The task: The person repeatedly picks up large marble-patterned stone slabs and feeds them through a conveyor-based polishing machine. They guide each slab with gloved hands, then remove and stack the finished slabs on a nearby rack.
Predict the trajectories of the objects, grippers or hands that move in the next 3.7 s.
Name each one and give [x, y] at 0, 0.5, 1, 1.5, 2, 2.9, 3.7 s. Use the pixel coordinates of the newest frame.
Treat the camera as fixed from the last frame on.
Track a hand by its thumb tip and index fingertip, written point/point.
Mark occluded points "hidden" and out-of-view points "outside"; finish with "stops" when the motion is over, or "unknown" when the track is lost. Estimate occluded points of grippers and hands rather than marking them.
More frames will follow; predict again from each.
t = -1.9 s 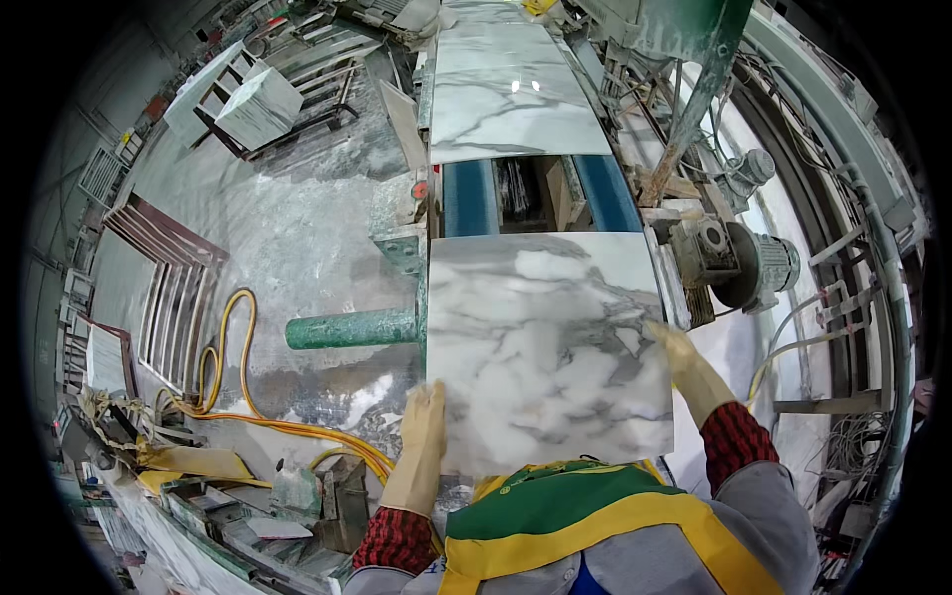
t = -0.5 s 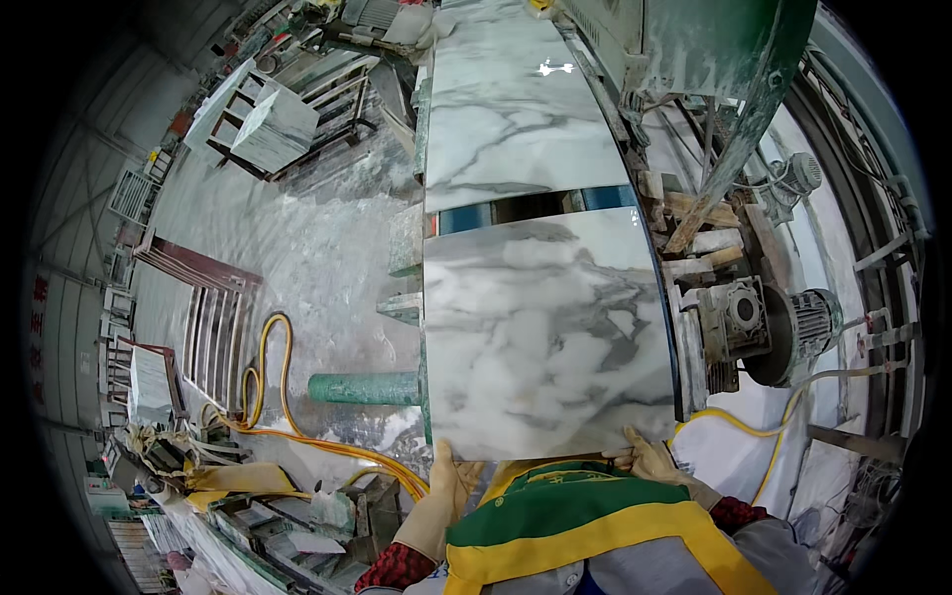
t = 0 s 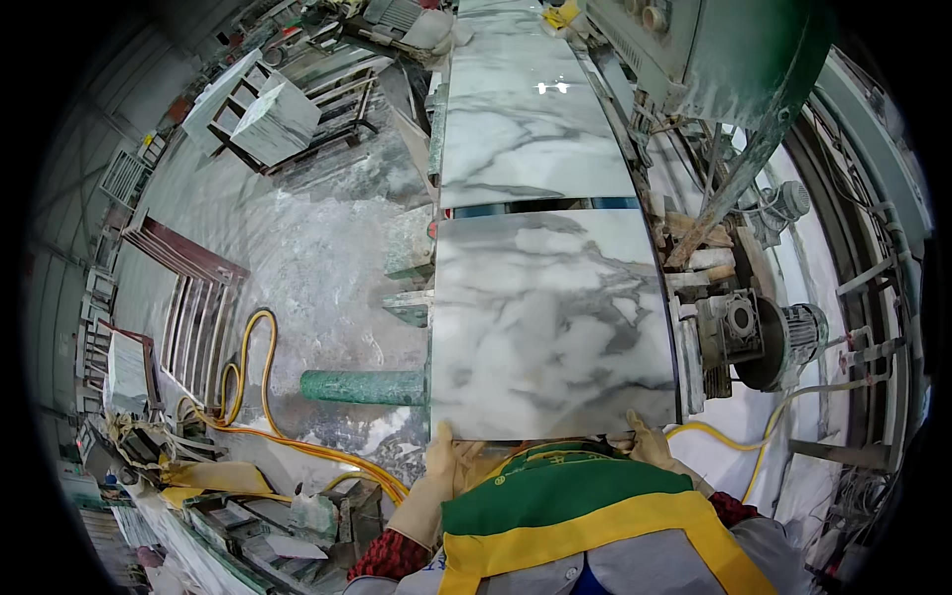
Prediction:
white marble slab with bold grey veins: [550, 318] [545, 301] [558, 294] [547, 286] [549, 280] [544, 263] [535, 259]
left hand: [444, 418]/[461, 420] [443, 395]/[461, 396] [439, 392]/[455, 393] [434, 385]/[451, 385] [437, 387]/[454, 387] [511, 354]/[515, 324] [496, 354]/[496, 329]
right hand: [627, 417]/[618, 415] [629, 390]/[618, 397] [627, 387]/[610, 399] [622, 379]/[612, 385] [625, 381]/[612, 396] [595, 347]/[598, 314] [571, 343]/[568, 313]

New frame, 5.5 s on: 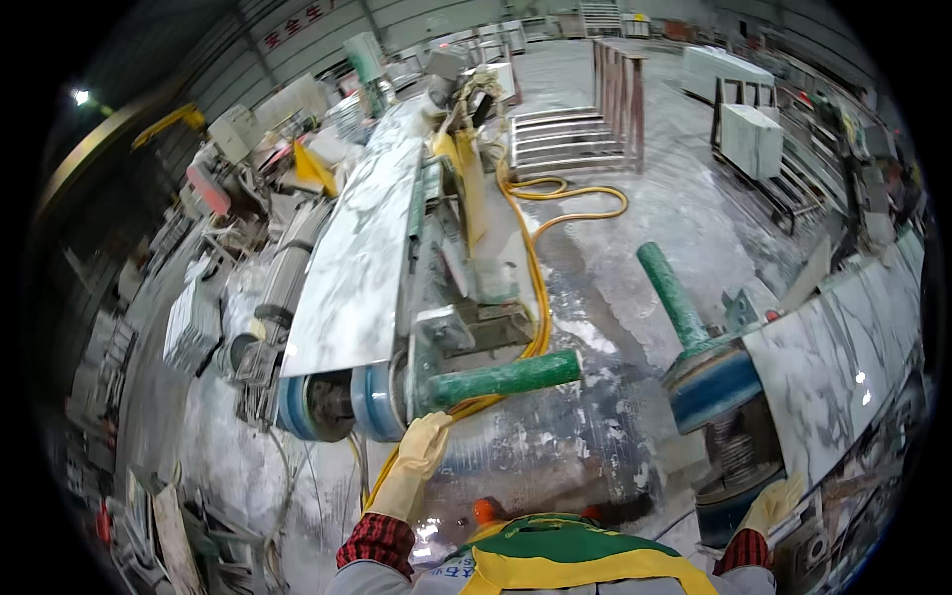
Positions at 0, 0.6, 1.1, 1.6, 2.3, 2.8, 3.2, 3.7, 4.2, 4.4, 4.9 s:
left hand: [445, 431]/[450, 423] [324, 477]/[323, 469] [303, 467]/[302, 458] [304, 431]/[300, 414] [318, 385]/[314, 361] [324, 371]/[321, 350] [323, 373]/[319, 353] [319, 377]/[318, 357] [316, 380]/[317, 360] stops
right hand: [783, 484]/[796, 474] [556, 404]/[561, 400] [391, 340]/[391, 318] [399, 279]/[406, 260] [393, 324]/[402, 304] [392, 354]/[401, 334] [391, 349]/[396, 325] [392, 350]/[394, 327] stops

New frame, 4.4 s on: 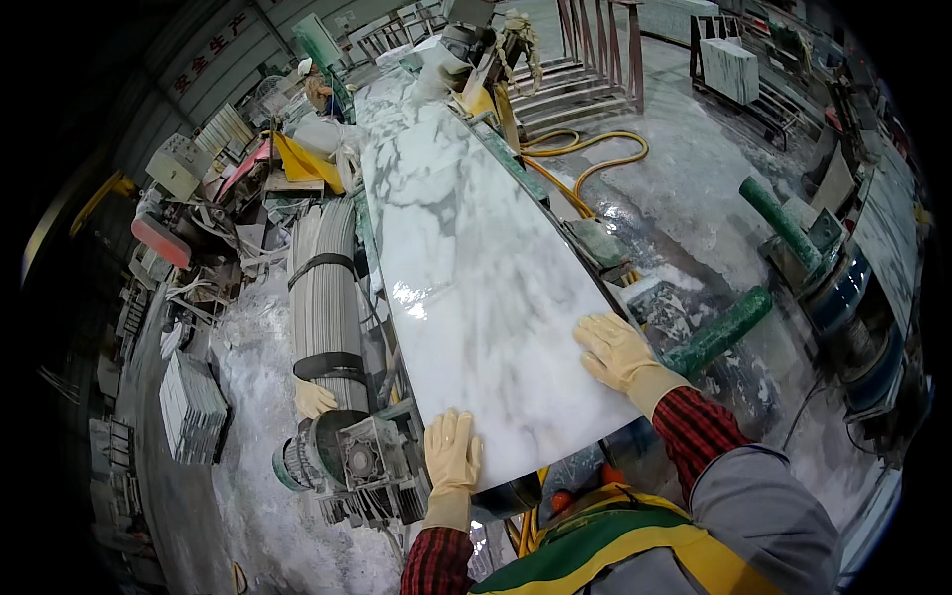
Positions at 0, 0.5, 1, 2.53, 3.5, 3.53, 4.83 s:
white marble slab with faint grey streaks: [510, 367] [510, 367] [510, 367] [510, 367] [510, 367] [510, 367] [530, 399]
left hand: [475, 442]/[465, 415] [477, 445]/[467, 421] [479, 448]/[469, 425] [486, 460]/[476, 435] [488, 466]/[478, 444] [488, 467]/[478, 445] [496, 448]/[483, 419]
right hand: [586, 358]/[579, 332] [589, 361]/[582, 336] [594, 362]/[585, 339] [602, 373]/[595, 350] [648, 431]/[646, 407] [650, 435]/[648, 411] [558, 301]/[556, 269]

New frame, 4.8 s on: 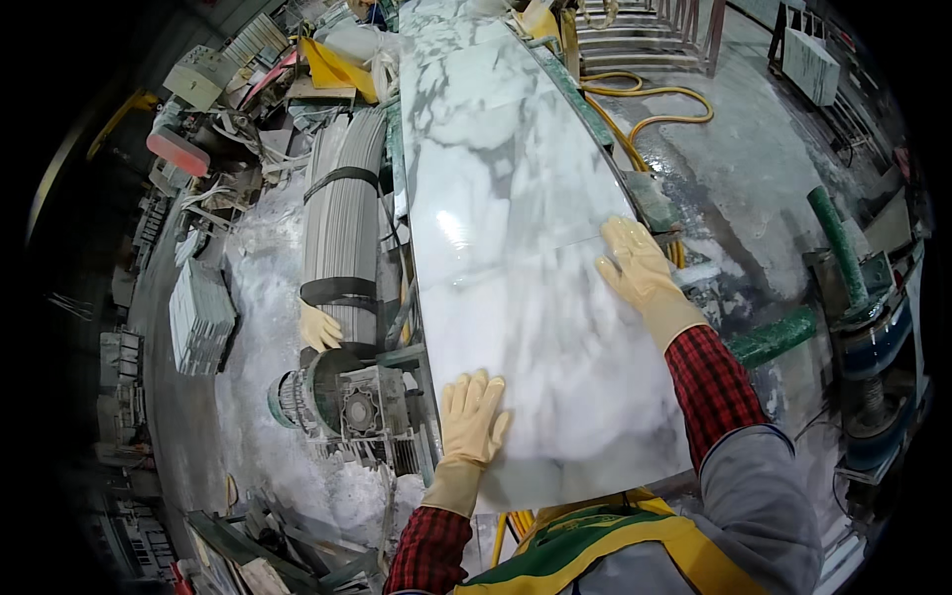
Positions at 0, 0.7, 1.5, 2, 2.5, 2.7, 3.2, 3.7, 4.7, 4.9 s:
white marble slab with faint grey streaks: [553, 372] [555, 375] [562, 382] [561, 387] [564, 395] [556, 400] [567, 406] [581, 373] [814, 369] [829, 406]
left hand: [506, 413]/[497, 379] [510, 406]/[500, 374] [496, 400]/[484, 366] [475, 324]/[462, 294] [492, 423]/[480, 391] [504, 490]/[499, 464] [485, 459]/[496, 436] [476, 294]/[493, 269] [735, 342]/[705, 356] [782, 364]/[763, 374]
right hand: [602, 262]/[607, 225] [656, 402]/[672, 368] [664, 434]/[686, 407] [660, 444]/[682, 415] [662, 443]/[683, 418] [666, 453]/[688, 426] [628, 488]/[623, 491] [606, 468]/[598, 460] [832, 463]/[833, 451] [851, 469]/[850, 461]

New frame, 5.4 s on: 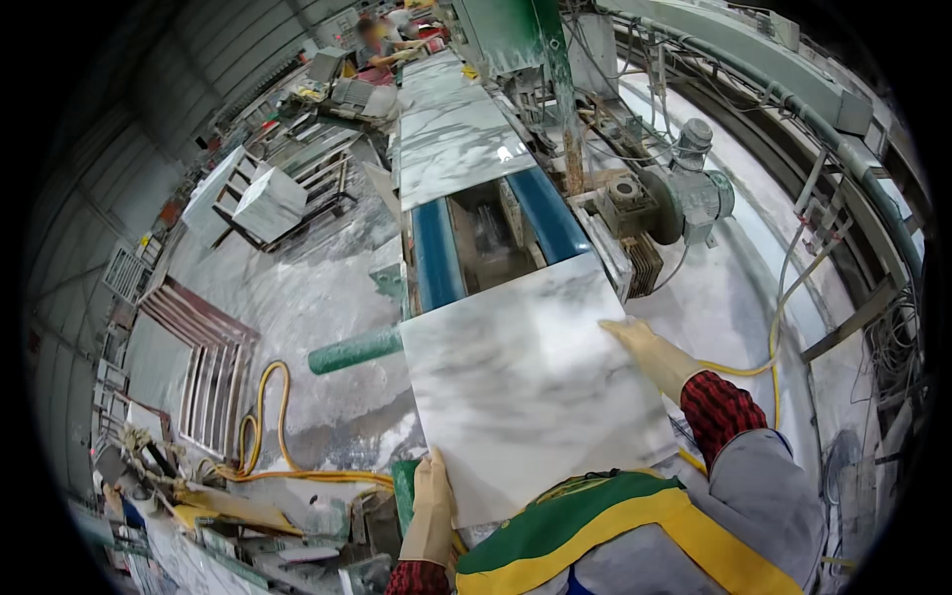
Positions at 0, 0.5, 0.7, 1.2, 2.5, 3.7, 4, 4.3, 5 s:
white marble slab with faint grey streaks: [533, 384] [513, 331] [505, 312] [495, 268] [485, 236] [474, 219] [470, 214] stops
left hand: [438, 449]/[444, 455] [427, 389]/[438, 398] [427, 367]/[439, 379] [436, 371]/[444, 385] [426, 327]/[448, 341] [431, 289]/[436, 310] [461, 288]/[458, 264] stops
right hand: [597, 332]/[602, 323] [617, 321]/[608, 323] [630, 360]/[624, 378] [605, 310]/[607, 328] [568, 287]/[565, 306] [547, 248]/[556, 271] [541, 255]/[537, 236] stops

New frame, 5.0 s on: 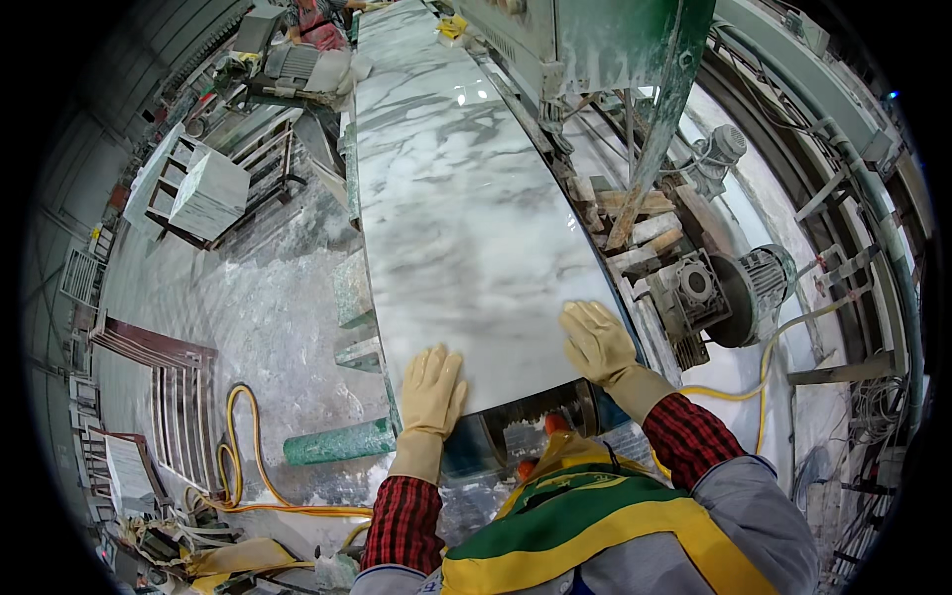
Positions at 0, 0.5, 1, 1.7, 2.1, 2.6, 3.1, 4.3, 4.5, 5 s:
white marble slab with faint grey streaks: [479, 283] [479, 279] [487, 274] [482, 274] [477, 263] [487, 264] [487, 264] [479, 255] [483, 254] [474, 244]
left hand: [462, 385]/[457, 355] [459, 379]/[455, 352] [492, 412]/[490, 386] [466, 470]/[456, 445] [461, 456]/[454, 435] [466, 448]/[457, 425] [459, 440]/[451, 415] [466, 363]/[483, 362] [478, 357]/[495, 358] [461, 445]/[472, 439]
right hand: [573, 341]/[568, 316] [569, 338]/[563, 310] [545, 343]/[539, 316] [442, 383]/[430, 375] [567, 332]/[555, 314] [600, 372]/[599, 348] [597, 384]/[599, 356] [529, 336]/[522, 353] [537, 333]/[532, 352] [542, 377]/[535, 384]

